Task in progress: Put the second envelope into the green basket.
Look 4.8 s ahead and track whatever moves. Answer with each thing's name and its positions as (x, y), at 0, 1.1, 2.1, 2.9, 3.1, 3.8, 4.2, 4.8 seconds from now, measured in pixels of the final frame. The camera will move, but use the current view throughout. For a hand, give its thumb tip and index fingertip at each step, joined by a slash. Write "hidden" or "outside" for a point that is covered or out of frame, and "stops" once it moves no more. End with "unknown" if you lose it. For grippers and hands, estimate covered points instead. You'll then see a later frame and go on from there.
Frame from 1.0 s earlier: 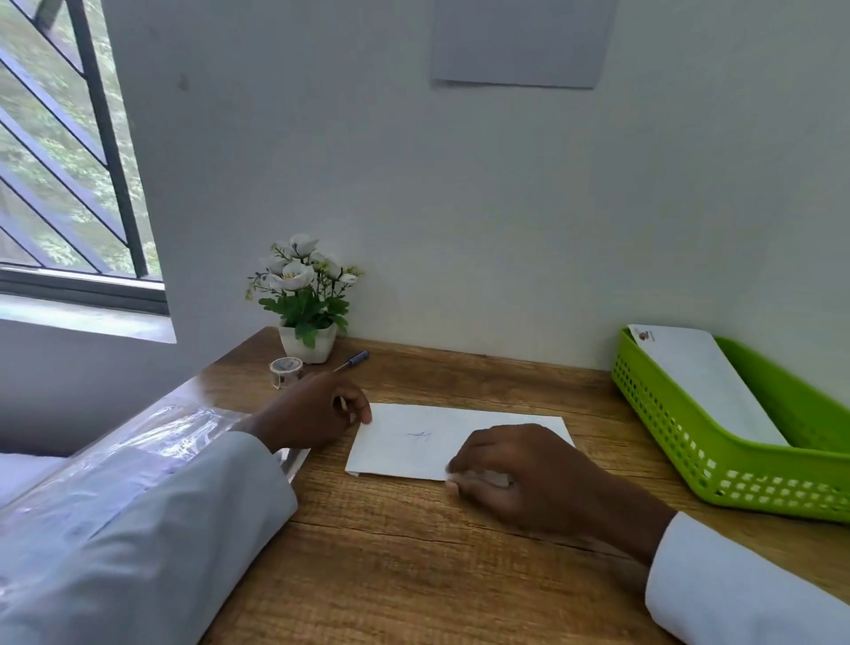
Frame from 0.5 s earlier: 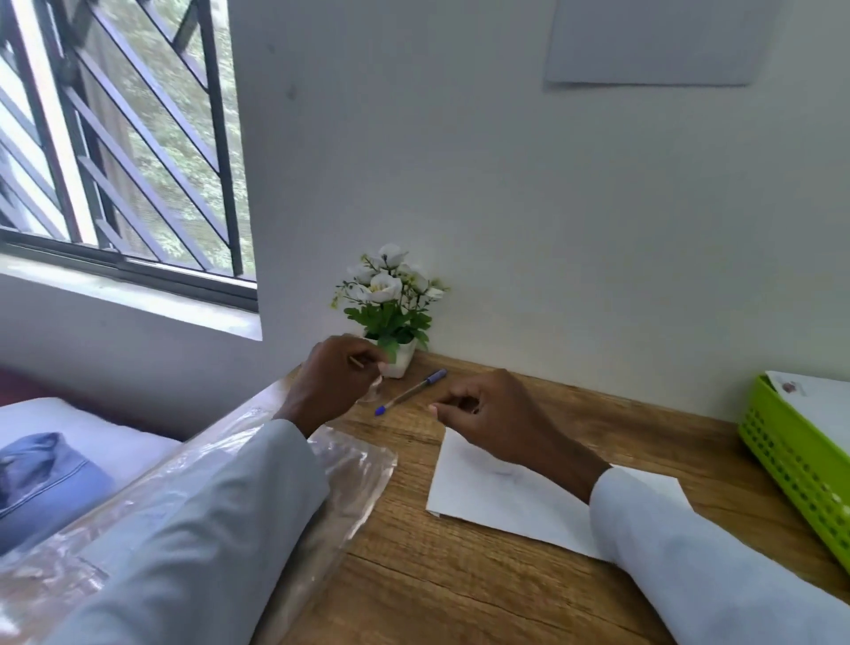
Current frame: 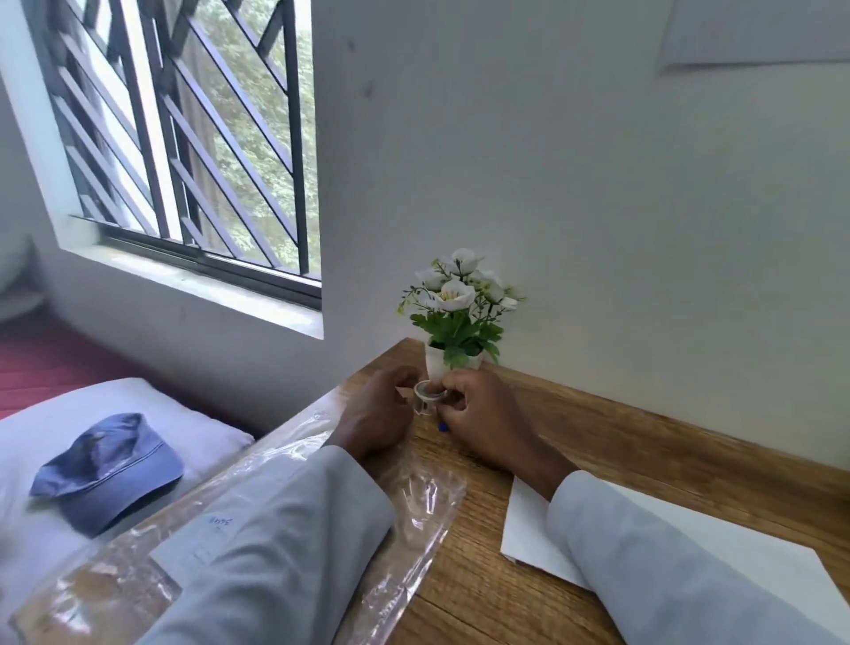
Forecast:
teal and orange stamp: hidden hidden (446, 409) (702, 473) (798, 521) (816, 549) (807, 559) (809, 562)
left hand: (406, 407)/(429, 379) (417, 400)/(423, 403) (435, 406)/(438, 408) (519, 432)/(532, 431) (617, 480)/(629, 470) (805, 586)/(792, 512) (801, 584)/(792, 530) (792, 556)/(791, 540)
right hand: (438, 402)/(424, 384) (450, 404)/(441, 394) (444, 400)/(451, 398) (716, 475)/(739, 466) (812, 526)/(849, 521) (846, 562)/outside (835, 570)/(844, 548) (835, 569)/outside

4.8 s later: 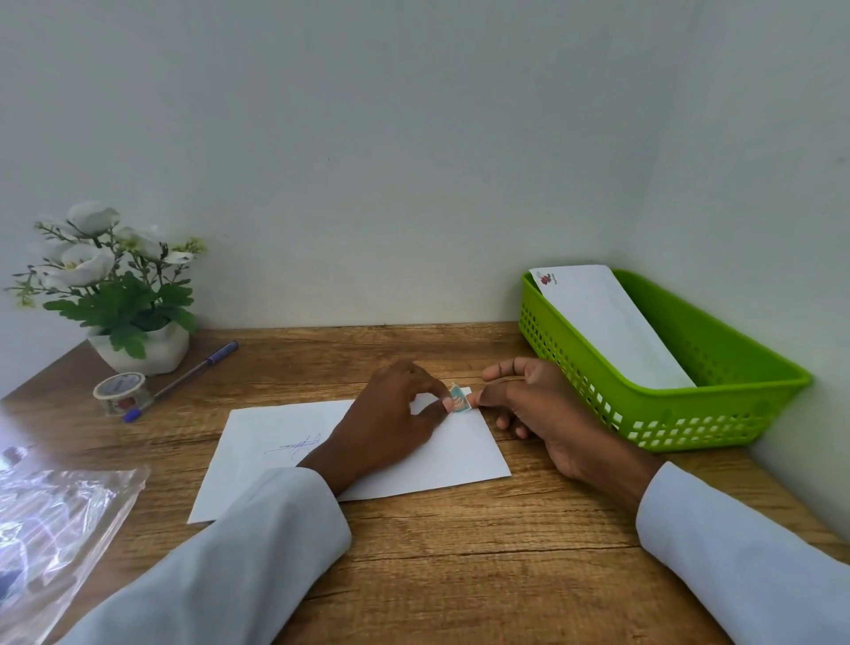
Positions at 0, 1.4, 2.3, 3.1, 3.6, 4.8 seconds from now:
white envelope with blue handwriting: (349, 452) (349, 452) (349, 452) (398, 386) (568, 61) (616, 341)
teal and orange stamp: (458, 399) (457, 404) (454, 401) (418, 271) (479, 11) (555, 280)
left hand: (451, 399)/(454, 387) (454, 401)/(446, 378) (438, 395)/(428, 380) (386, 279)/(394, 296) (478, 57)/(486, 69) (573, 317)/(573, 309)
right hand: (470, 396)/(482, 378) (484, 406)/(467, 410) (471, 397)/(439, 390) (438, 350)/(437, 346) (592, 95)/(584, 93) (644, 373)/(641, 336)

